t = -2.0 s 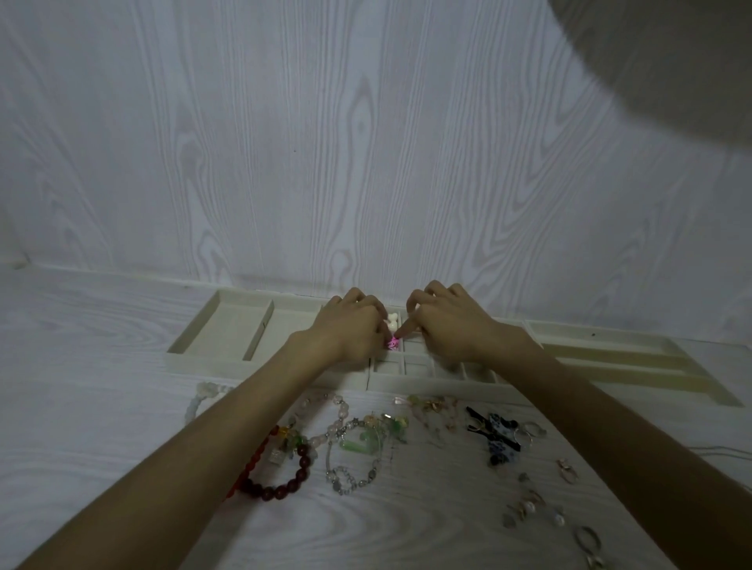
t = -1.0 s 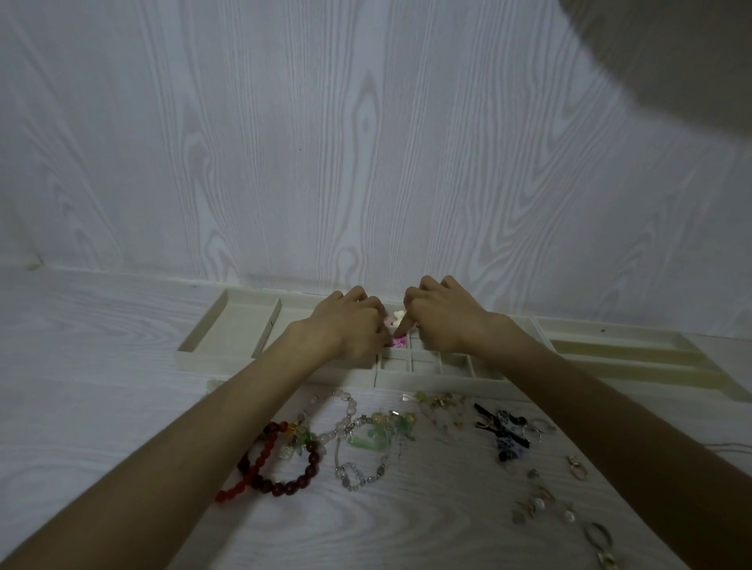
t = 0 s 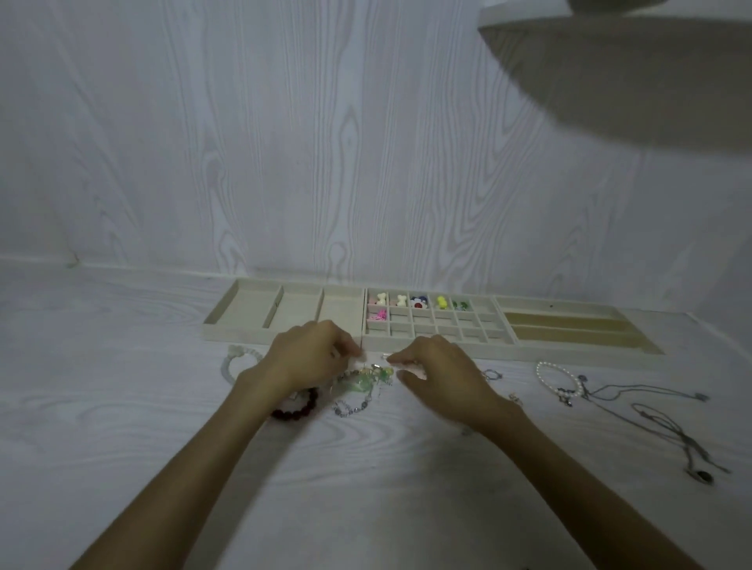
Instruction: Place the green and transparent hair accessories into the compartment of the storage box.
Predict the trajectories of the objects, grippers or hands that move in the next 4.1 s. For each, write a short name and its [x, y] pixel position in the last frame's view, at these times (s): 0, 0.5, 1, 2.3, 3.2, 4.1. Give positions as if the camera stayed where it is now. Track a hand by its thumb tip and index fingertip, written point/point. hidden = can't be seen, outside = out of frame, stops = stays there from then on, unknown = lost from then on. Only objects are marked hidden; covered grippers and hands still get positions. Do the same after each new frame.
green translucent accessory: [382, 374] [367, 378] [377, 321] [463, 296] [470, 316] [470, 316]
left hand: [347, 357]/[366, 354] [358, 373]/[356, 374] [378, 308]/[372, 317] [453, 297]/[454, 295] [463, 311]/[468, 318] [452, 301]/[462, 309]
right hand: [396, 367]/[383, 353] [365, 379]/[359, 365] [376, 338]/[372, 320] [469, 293]/[468, 285] [466, 314]/[466, 310] [486, 306]/[465, 311]

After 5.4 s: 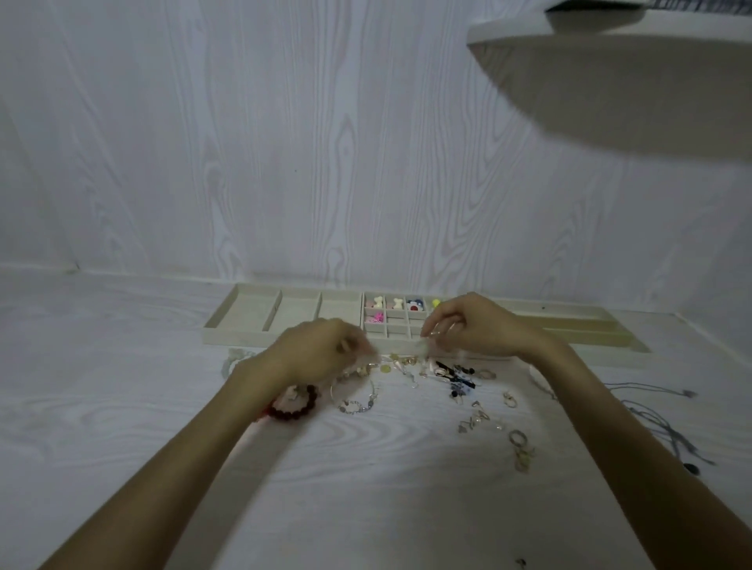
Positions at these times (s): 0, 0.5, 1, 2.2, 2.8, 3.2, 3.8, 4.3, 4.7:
green translucent accessory: hidden [466, 299] [472, 294] [462, 320] stops
left hand: [364, 352]/[374, 355] [457, 308]/[463, 296] [468, 297]/[464, 295] [466, 316]/[461, 322] [453, 312]/[462, 323] [451, 307]/[459, 320] [452, 305]/[459, 319] [454, 311]/[464, 323] [437, 283]/[446, 289]
right hand: [428, 343]/[420, 337] [471, 299]/[467, 290] [480, 292]/[471, 286] [496, 301]/[470, 308] [485, 310]/[458, 320] [483, 312]/[455, 323] [476, 315]/[460, 320] [488, 304]/[457, 309] [482, 286]/[462, 292]

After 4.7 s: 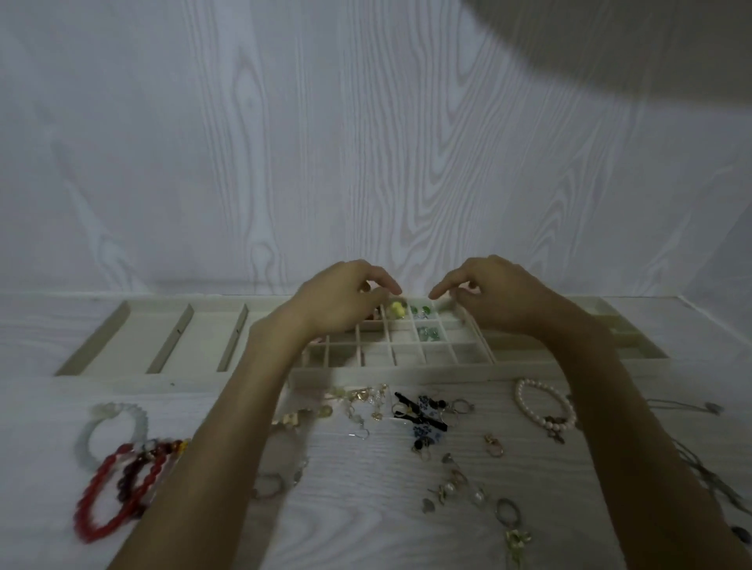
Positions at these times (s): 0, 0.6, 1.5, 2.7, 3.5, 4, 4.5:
small transparent accessory: [358, 428] [352, 403] [435, 325] [434, 350] hidden hidden hidden
small transparent accessory: hidden [328, 405] [328, 405] [328, 405] [328, 405] [328, 405] [348, 400]
left hand: [392, 289]/[404, 295] [278, 426]/[302, 426] [426, 330]/[429, 335] [415, 323]/[428, 326] [311, 349]/[324, 350] [313, 388]/[328, 380] [353, 409]/[349, 405]
right hand: [453, 288]/[426, 298] [349, 417]/[364, 405] [438, 314]/[432, 311] [431, 349]/[431, 339] [349, 377]/[327, 377] [334, 405]/[322, 394] [357, 377]/[346, 394]

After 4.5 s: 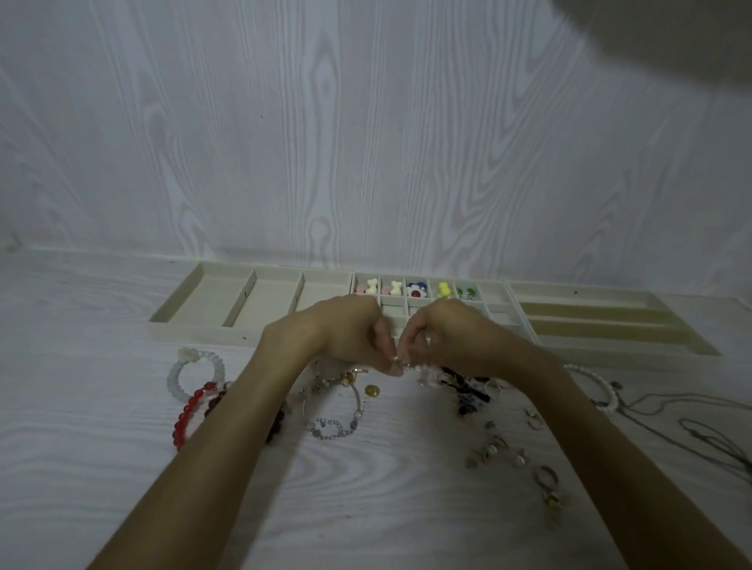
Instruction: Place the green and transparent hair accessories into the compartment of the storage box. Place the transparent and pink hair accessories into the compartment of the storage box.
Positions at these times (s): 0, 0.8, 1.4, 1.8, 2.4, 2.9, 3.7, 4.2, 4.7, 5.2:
small transparent accessory: [401, 363] [492, 293] [487, 322] [483, 333] stops
pearl accessory with gold trim: [489, 450] [489, 450] [489, 450] [489, 450] [489, 450] [489, 450] [489, 450] [489, 450] [498, 440] [455, 412]
pearl accessory with gold trim: [521, 458] [521, 458] [521, 458] [521, 458] [521, 458] [521, 458] [521, 458] [521, 458] [523, 456] [502, 437]
left hand: [404, 373]/[400, 369] [496, 297]/[487, 290] [489, 331]/[487, 325] [452, 293]/[477, 301] [447, 309]/[492, 332] [451, 305]/[486, 323] [481, 439]/[498, 424] [461, 431]/[477, 430] [515, 444]/[491, 438] [470, 402]/[464, 400]
right hand: [407, 346]/[397, 359] [492, 304]/[490, 303] [489, 316]/[494, 316] [513, 302]/[489, 302] [505, 318]/[470, 329] [524, 308]/[481, 325] [545, 460]/[531, 450] [542, 472]/[533, 457] [517, 460]/[515, 452] [513, 433]/[501, 426]

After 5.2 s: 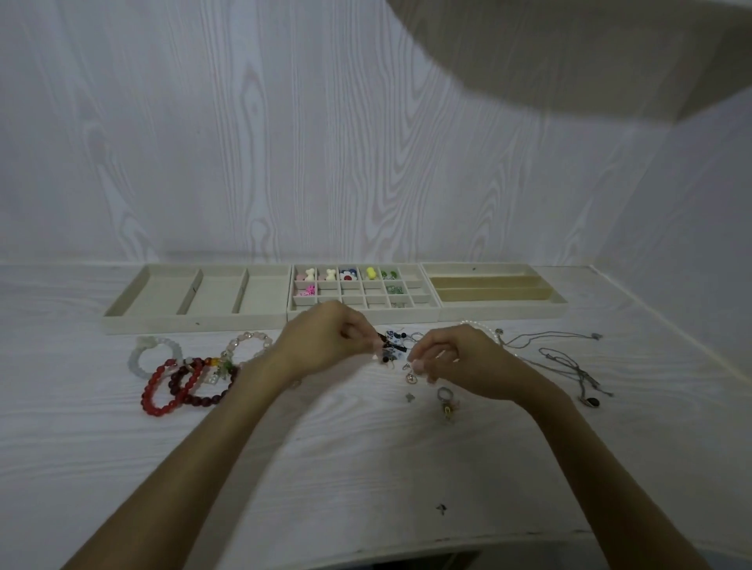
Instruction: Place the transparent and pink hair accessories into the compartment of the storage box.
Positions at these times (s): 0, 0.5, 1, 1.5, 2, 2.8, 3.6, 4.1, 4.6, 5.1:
pearl accessory with gold trim: [376, 355] [327, 323] [340, 309] [346, 312] [341, 281] [367, 277] [411, 259] [404, 272] stops
pearl accessory with gold trim: [410, 368] [365, 400] stops
left hand: [384, 344]/[381, 345] [328, 313]/[330, 317] [335, 300]/[341, 306] [344, 301]/[355, 306] [343, 273]/[343, 272] [369, 269]/[368, 267] [380, 248]/[382, 246] [353, 253]/[360, 254] [359, 261]/[366, 263] [385, 321]/[400, 321]
right hand: [416, 362]/[409, 360] [353, 353]/[348, 348] [344, 306]/[341, 304] [353, 299]/[348, 306] [347, 282]/[341, 276] [374, 270]/[363, 281] [415, 255]/[416, 255] [404, 269]/[408, 268] [411, 263]/[413, 264] [434, 320]/[432, 319]

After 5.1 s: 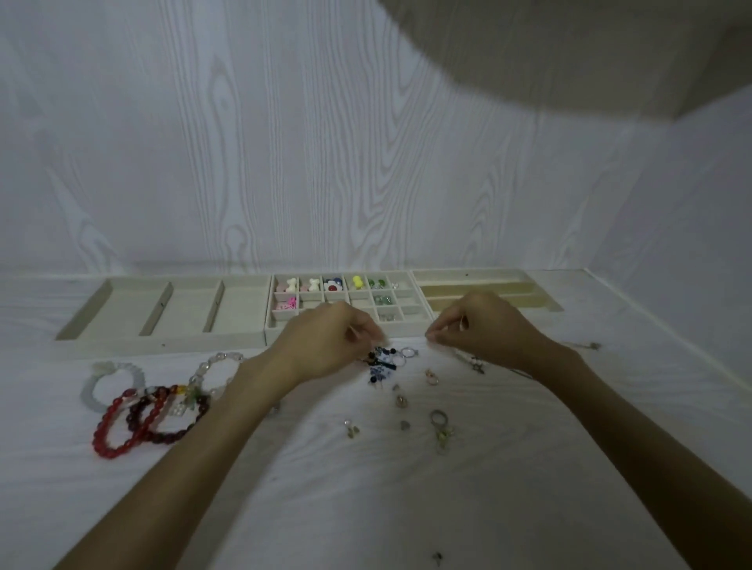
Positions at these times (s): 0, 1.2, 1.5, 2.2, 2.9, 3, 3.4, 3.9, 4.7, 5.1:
pearl accessory with gold trim: [350, 428] [351, 429] [357, 374] [387, 352] [395, 327] [393, 322] [402, 315] [412, 312] [404, 280] [402, 285]
left hand: [372, 339]/[388, 337] [350, 425]/[349, 419] [355, 372]/[366, 380] [386, 350]/[394, 341] [393, 328]/[401, 333] [390, 325]/[400, 326] [399, 309]/[403, 309] [409, 307]/[414, 310] [381, 264]/[397, 266] [382, 272]/[400, 270]
right hand: [425, 336]/[423, 335] [379, 411]/[368, 401] [351, 417]/[361, 365] [387, 346]/[384, 345] [412, 308]/[392, 306] [404, 317]/[394, 310] [403, 317]/[402, 307] [413, 323]/[408, 309] [408, 271]/[405, 274] [401, 271]/[398, 276]

